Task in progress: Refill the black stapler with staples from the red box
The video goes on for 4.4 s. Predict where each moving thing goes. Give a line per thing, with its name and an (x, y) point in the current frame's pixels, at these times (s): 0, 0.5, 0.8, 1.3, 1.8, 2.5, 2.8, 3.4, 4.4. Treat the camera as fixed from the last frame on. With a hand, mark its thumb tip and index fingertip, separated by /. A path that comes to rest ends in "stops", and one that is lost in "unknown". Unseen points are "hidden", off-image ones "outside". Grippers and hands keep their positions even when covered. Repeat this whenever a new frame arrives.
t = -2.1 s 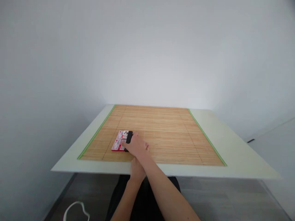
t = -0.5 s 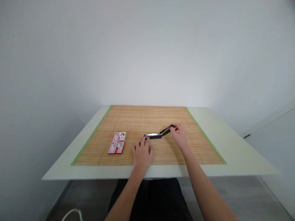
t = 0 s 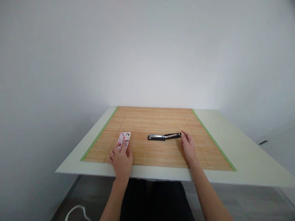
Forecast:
red staple box: (125, 145) (150, 151) (157, 153) (162, 156) (161, 155) (153, 155) (153, 155) (155, 154) (163, 154)
left hand: (131, 149)/(128, 143) (146, 157)/(150, 150) (156, 158)/(156, 150) (158, 161)/(157, 151) (154, 159)/(153, 152) (154, 159)/(153, 152) (154, 159)/(153, 153) (154, 159)/(153, 152) (154, 149)/(156, 145)

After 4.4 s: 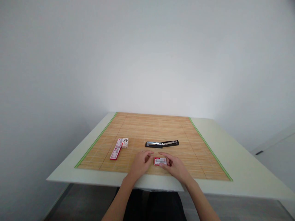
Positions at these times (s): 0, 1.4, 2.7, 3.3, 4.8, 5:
black stapler: (162, 144) (166, 154) (165, 154) (165, 154) (171, 151) (171, 150)
red staple box: (160, 161) (160, 164) (160, 164) (160, 164) (156, 161) (150, 157)
left hand: (152, 156)/(154, 152) (156, 158)/(155, 152) (157, 158)/(154, 153) (156, 157)/(155, 152) (159, 164)/(160, 156) (153, 164)/(150, 149)
right hand: (162, 164)/(161, 155) (159, 153)/(158, 153) (159, 155)/(158, 157) (182, 148)/(181, 148) (170, 150)/(170, 151) (170, 150)/(170, 151)

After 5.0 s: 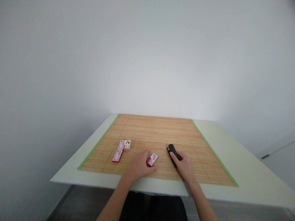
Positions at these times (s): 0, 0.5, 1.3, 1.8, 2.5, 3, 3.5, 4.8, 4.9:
black stapler: (174, 153) (167, 156) (165, 157) stops
red staple box: (152, 160) (157, 159) (159, 161) (159, 161) (159, 161) (159, 161) hidden hidden hidden
red staple box: (122, 145) (122, 145) (122, 145) (122, 145) (122, 145) (124, 141) (159, 159) (160, 162) (160, 162)
right hand: (173, 153)/(172, 153) (169, 157)/(167, 156) (171, 156)/(167, 156) (171, 156)/(167, 157) (171, 157)/(167, 158) (169, 157)/(167, 157) (169, 157)/(166, 156) (171, 157)/(169, 154) (170, 157)/(168, 155)

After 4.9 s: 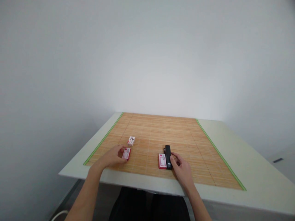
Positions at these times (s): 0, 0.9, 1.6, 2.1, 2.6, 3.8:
black stapler: (168, 157) (168, 157) (168, 157) (169, 157) (169, 157) (205, 159)
red staple box: (125, 154) (163, 159) (163, 160) (163, 160) (163, 160) (200, 162)
small white printed box: (131, 141) (131, 141) (149, 146) (162, 149) (162, 149) (196, 151)
right hand: (172, 157)/(171, 154) (172, 158)/(170, 155) (174, 163)/(173, 153) (167, 169)/(169, 155) (168, 170)/(169, 155) (206, 172)/(204, 157)

